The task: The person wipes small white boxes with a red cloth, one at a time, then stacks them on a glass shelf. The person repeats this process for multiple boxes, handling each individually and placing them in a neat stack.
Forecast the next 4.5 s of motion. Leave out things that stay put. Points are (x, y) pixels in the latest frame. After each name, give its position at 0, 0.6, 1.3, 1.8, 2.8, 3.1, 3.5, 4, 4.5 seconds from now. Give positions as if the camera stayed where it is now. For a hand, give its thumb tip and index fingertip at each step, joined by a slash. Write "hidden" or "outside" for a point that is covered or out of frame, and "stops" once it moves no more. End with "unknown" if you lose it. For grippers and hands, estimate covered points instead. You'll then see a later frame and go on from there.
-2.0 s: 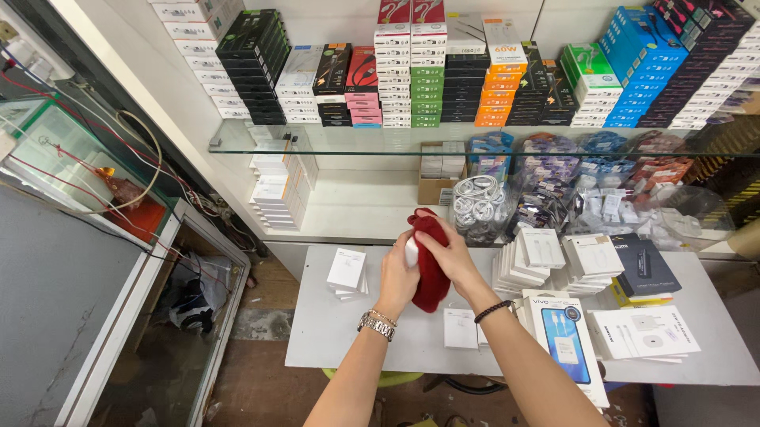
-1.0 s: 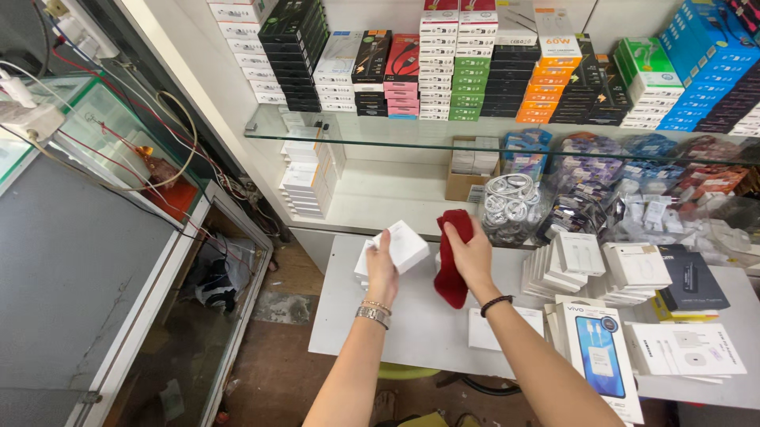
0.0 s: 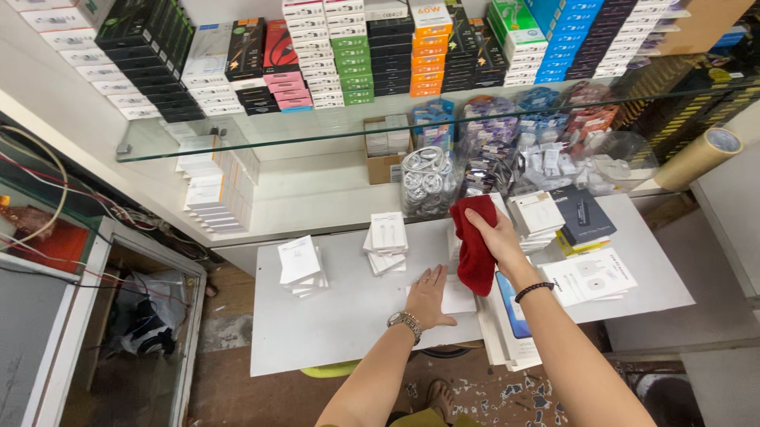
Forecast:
red cloth: (475, 246) (420, 232) (403, 249) (402, 239) (386, 250) (431, 234) (460, 244) (465, 255) (381, 256)
small white box: (423, 299) (400, 245) (379, 245) (381, 248) (298, 253) stops
small white box: (460, 297) (460, 297) (460, 297) (460, 297) (460, 297) (460, 297) (460, 297) (440, 276) (373, 264)
left hand: (459, 324)/(446, 260) (382, 228)/(405, 218) (394, 260)/(386, 231) (388, 259)/(376, 230) (299, 238)/(267, 234) (359, 240)/(346, 218) (461, 322)/(445, 268) (454, 300)/(434, 252) (360, 240)/(370, 236)
right hand: (470, 211)/(468, 207) (411, 252)/(413, 217) (390, 227)/(387, 205) (396, 212)/(399, 195) (377, 221)/(381, 219) (425, 203)/(428, 201) (455, 212)/(455, 210) (449, 222)/(449, 217) (371, 251)/(367, 227)

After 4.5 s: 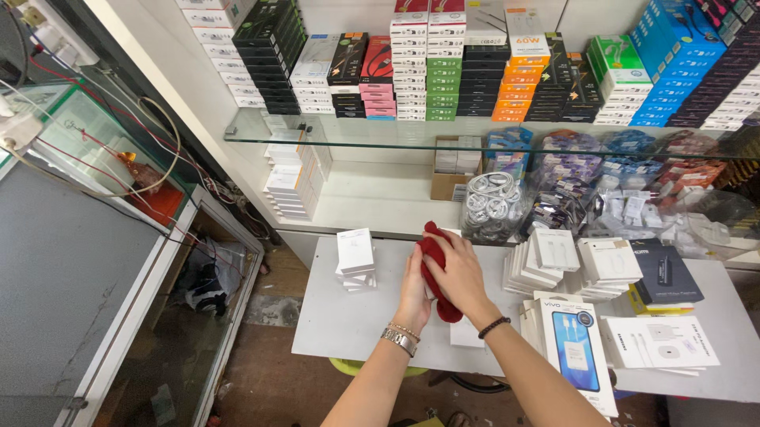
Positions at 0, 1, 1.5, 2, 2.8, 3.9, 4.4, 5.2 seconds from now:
red cloth: (436, 268) (452, 250) (462, 284) (429, 272) (443, 252) (464, 270) (443, 251) (469, 242)
small white box: (425, 275) (433, 251) (438, 262) (396, 249) (356, 249) stops
small white box: (465, 333) (465, 333) (465, 333) (465, 333) (465, 333) (447, 266) (435, 272) (431, 248)
left hand: (417, 249)/(427, 247) (444, 256)/(438, 235) (429, 238)/(421, 237) (387, 226)/(384, 226) (356, 226)/(338, 211) (439, 255)/(425, 235) (421, 247)/(443, 241) (442, 262)/(434, 236)
right hand: (427, 261)/(427, 238) (449, 224)/(444, 217) (453, 228)/(431, 238) (415, 234)/(412, 243) (434, 218)/(438, 207) (458, 253)/(465, 226) (434, 253)/(432, 230) (464, 219)/(460, 212)

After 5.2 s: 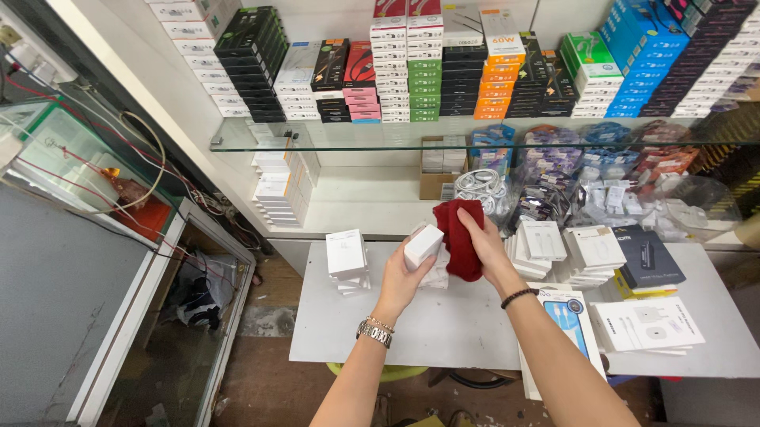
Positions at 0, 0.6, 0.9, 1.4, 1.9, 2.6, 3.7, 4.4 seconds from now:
red cloth: (460, 238) (438, 282) (424, 248) (443, 287) (464, 316) stops
small white box: hidden hidden hidden hidden hidden (349, 258) (357, 261) (310, 224)
small white box: (346, 251) (346, 251) (346, 251) (346, 251) (345, 250) (343, 248) (348, 244) (304, 217)
small white box: (423, 246) (380, 233) (396, 232) (389, 240) (348, 243) (343, 231) (345, 230) (302, 210)
left hand: (434, 259)/(424, 234) (359, 222)/(365, 215) (386, 228)/(392, 222) (374, 226)/(379, 221) (340, 229)/(324, 232) (332, 232)/(334, 239) (344, 274)/(315, 230) (281, 213)/(288, 205)
right hand: (453, 216)/(448, 209) (423, 253)/(422, 247) (417, 232)/(424, 208) (434, 275)/(438, 256) (359, 243)/(366, 236) (349, 238)/(361, 246) (349, 276)/(359, 229) (289, 218)/(318, 199)

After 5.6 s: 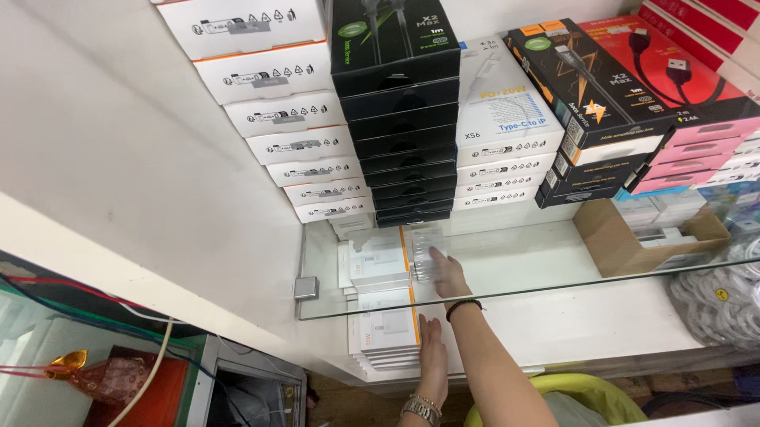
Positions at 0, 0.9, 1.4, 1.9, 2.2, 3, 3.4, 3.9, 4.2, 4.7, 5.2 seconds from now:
small white box: hidden hidden outside outside outside outside (518, 371) (446, 250) (429, 239) stops
small white box: hidden hidden outside outside outside outside (536, 416) (449, 265) (432, 252) stops
small white box: hidden hidden hidden outside outside outside outside (450, 274) (433, 260) stops
left hand: (434, 318)/(422, 314) (515, 357)/(495, 340) outside outside outside outside (529, 397)/(469, 383) (445, 311)/(429, 308) (440, 296)/(426, 293) (441, 308)/(430, 307) (452, 324)/(439, 320)
right hand: (427, 236)/(426, 247) (536, 300)/(532, 296) outside outside outside outside (568, 415)/(532, 401) (459, 248)/(456, 257) (440, 227)/(429, 230) (464, 224)/(458, 245) (483, 243)/(470, 264)

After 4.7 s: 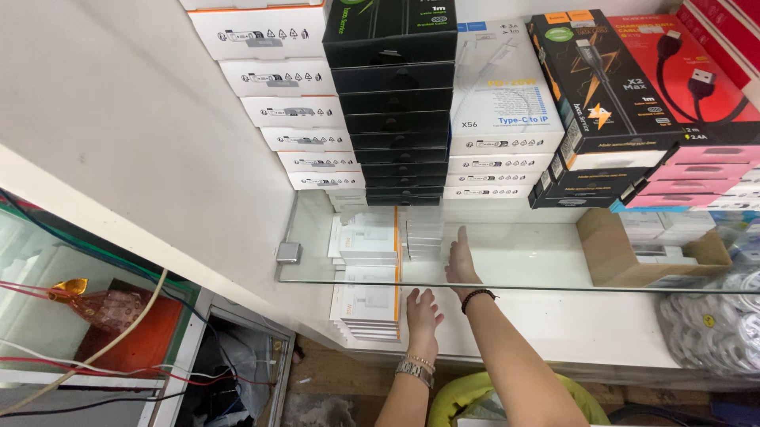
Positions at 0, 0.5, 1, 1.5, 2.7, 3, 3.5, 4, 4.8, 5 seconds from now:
small white box: outside outside outside outside (470, 327) (447, 223) (421, 217) (419, 225) stops
left hand: (427, 291)/(418, 288) (434, 307)/(423, 302) (522, 393)/(521, 369) outside (452, 339)/(433, 329) (429, 303)/(417, 294) (419, 294)/(423, 289) (472, 305)/(473, 302) outside outside
right hand: (462, 213)/(455, 232) (477, 234)/(462, 252) (562, 368)/(546, 356) outside (516, 363)/(501, 354) (465, 233)/(467, 233) (430, 188)/(440, 183) (501, 254)/(490, 252) outside outside

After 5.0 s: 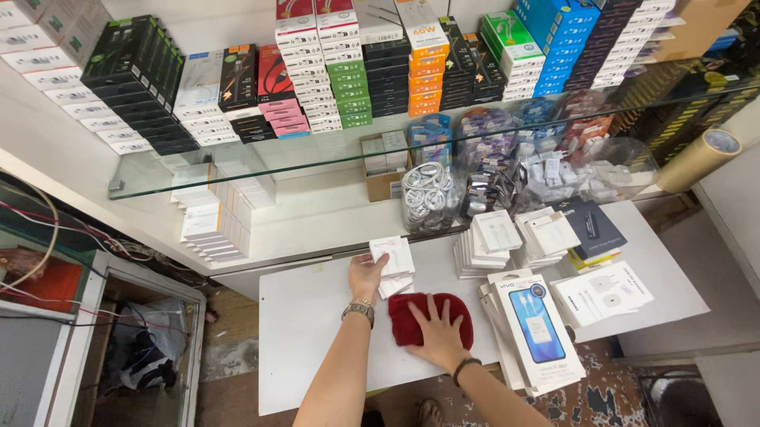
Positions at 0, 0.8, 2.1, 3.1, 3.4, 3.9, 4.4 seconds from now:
red cloth: (430, 319) (446, 236) (420, 230) (438, 240) (439, 241) (383, 239) (384, 246)
white cable box: (392, 255) (401, 263) (396, 248) (344, 299) stops
white cable box: hidden hidden hidden (390, 257) (391, 253) (354, 253) (372, 268)
left hand: (390, 253)/(372, 255) (378, 248)/(397, 235) (406, 247)/(404, 237) (391, 247)/(358, 236) (412, 256)/(365, 241) (354, 234)/(382, 225) (382, 273)/(377, 248)
right hand: (415, 345)/(415, 303) (440, 222)/(447, 219) (422, 220)/(433, 208) (432, 234)/(446, 221) (433, 235)/(445, 223) (375, 256)/(384, 226) (386, 237)/(393, 218)

